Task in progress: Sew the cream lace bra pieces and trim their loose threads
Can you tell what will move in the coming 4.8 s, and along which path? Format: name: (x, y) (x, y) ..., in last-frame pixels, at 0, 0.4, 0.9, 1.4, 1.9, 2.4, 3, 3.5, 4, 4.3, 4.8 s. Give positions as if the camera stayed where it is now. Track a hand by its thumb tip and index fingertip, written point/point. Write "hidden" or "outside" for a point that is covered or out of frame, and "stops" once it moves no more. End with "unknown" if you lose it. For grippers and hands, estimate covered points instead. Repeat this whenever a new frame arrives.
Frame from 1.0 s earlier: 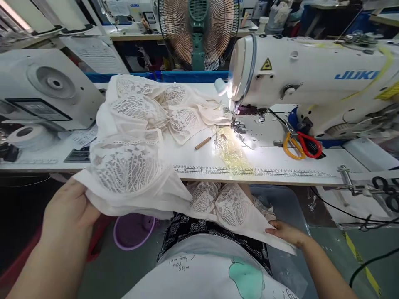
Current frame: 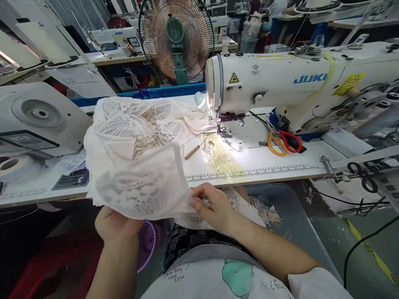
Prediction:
cream lace bra: (142, 184) (151, 183) (152, 183) (159, 184) (186, 197) (203, 222) (192, 216) (190, 211) (191, 206) (184, 197) (193, 206)
left hand: (109, 192)/(115, 177) (129, 187)/(130, 172) (124, 187)/(132, 174) (134, 188)/(142, 180) (158, 208)/(160, 199) (198, 210)/(205, 205) (190, 203)/(191, 206) (177, 203)/(176, 200) (174, 194)/(173, 197) (147, 185)/(150, 189) (150, 196)/(149, 196)
right hand: (191, 201)/(193, 199) (194, 196)/(198, 198) (192, 199)/(199, 206) (197, 192)/(199, 190) (208, 192)/(199, 190) (206, 210)/(203, 206) (220, 203)/(214, 202) (233, 195)/(231, 193) (240, 183)/(238, 185) (252, 173)/(250, 173) (260, 190)/(259, 189)

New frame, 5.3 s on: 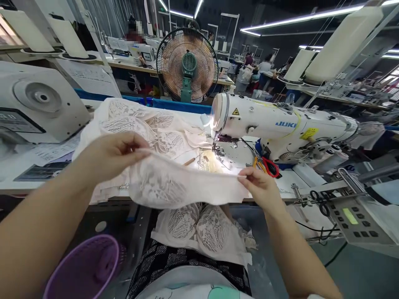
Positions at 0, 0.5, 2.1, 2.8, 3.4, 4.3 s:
cream lace bra: (178, 184) (188, 184) (183, 220) (172, 225) (173, 225) (181, 217)
left hand: (148, 152)/(144, 150) (160, 207)/(155, 209) unknown
right hand: (240, 179)/(239, 179) (234, 203)/(232, 203) (251, 210)/(249, 211) (187, 224)/(189, 213) (196, 218)/(191, 219) (211, 220)/(199, 215)

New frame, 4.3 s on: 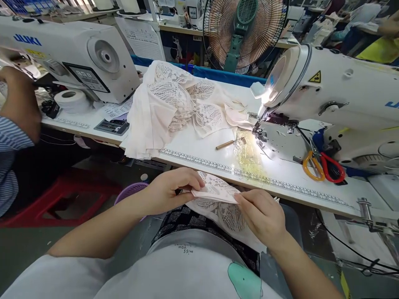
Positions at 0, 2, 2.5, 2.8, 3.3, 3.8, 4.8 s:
cream lace bra: (212, 189) (212, 237) (218, 213) (222, 214) (228, 201) (227, 203) (205, 194)
right hand: (242, 202)/(232, 194) (240, 276)/(238, 279) (243, 236)/(240, 239) (242, 227)/(240, 231) (247, 223)/(242, 220) (245, 227)/(244, 224) (253, 220)/(244, 216)

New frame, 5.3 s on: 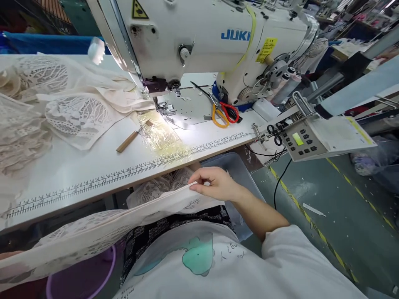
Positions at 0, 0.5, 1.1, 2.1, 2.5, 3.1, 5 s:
cream lace bra: (97, 233) (58, 202) (20, 196) (6, 198) outside outside outside
scissors with orange and red handles: (221, 110) (221, 110) (221, 110) (221, 110) (211, 112) (212, 167) (191, 154)
right hand: (190, 187)/(188, 188) (167, 151)/(166, 155) (151, 156)/(145, 157) (147, 137)/(143, 139) (210, 111)/(208, 110) (200, 161)/(208, 161) (176, 161)/(188, 148)

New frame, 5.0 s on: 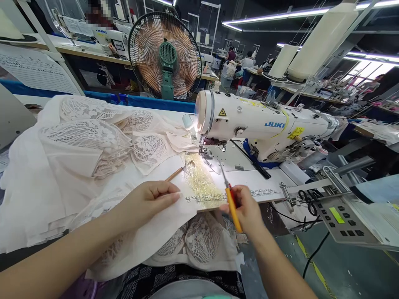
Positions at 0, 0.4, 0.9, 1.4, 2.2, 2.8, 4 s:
cream lace bra: (115, 208) (132, 199) (145, 193) stops
scissors with orange and red handles: (231, 199) (239, 158) stops
wooden-handled awl: (175, 174) (175, 174) (169, 178) (205, 165) (206, 166) stops
right hand: (219, 202)/(229, 193) (239, 156)/(240, 154) (173, 178)/(169, 175) (204, 164)/(200, 164) (202, 161)/(201, 161) (201, 163)/(202, 164) (203, 164)/(203, 164)

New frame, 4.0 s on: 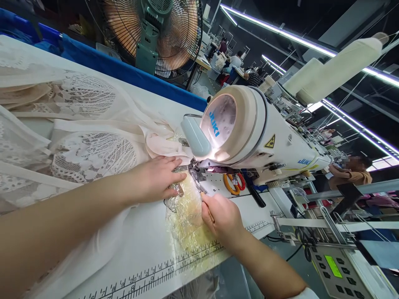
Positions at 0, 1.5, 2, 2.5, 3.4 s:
wooden-handled awl: (207, 208) (213, 219) (221, 221) (230, 227) hidden
left hand: (175, 192)/(184, 178) (168, 215)/(186, 195) (175, 183)/(172, 184) unknown
right hand: (205, 204)/(201, 198) (209, 212)/(205, 215) (224, 219)/(218, 221) (229, 224)/(223, 227) (186, 204)/(179, 173)

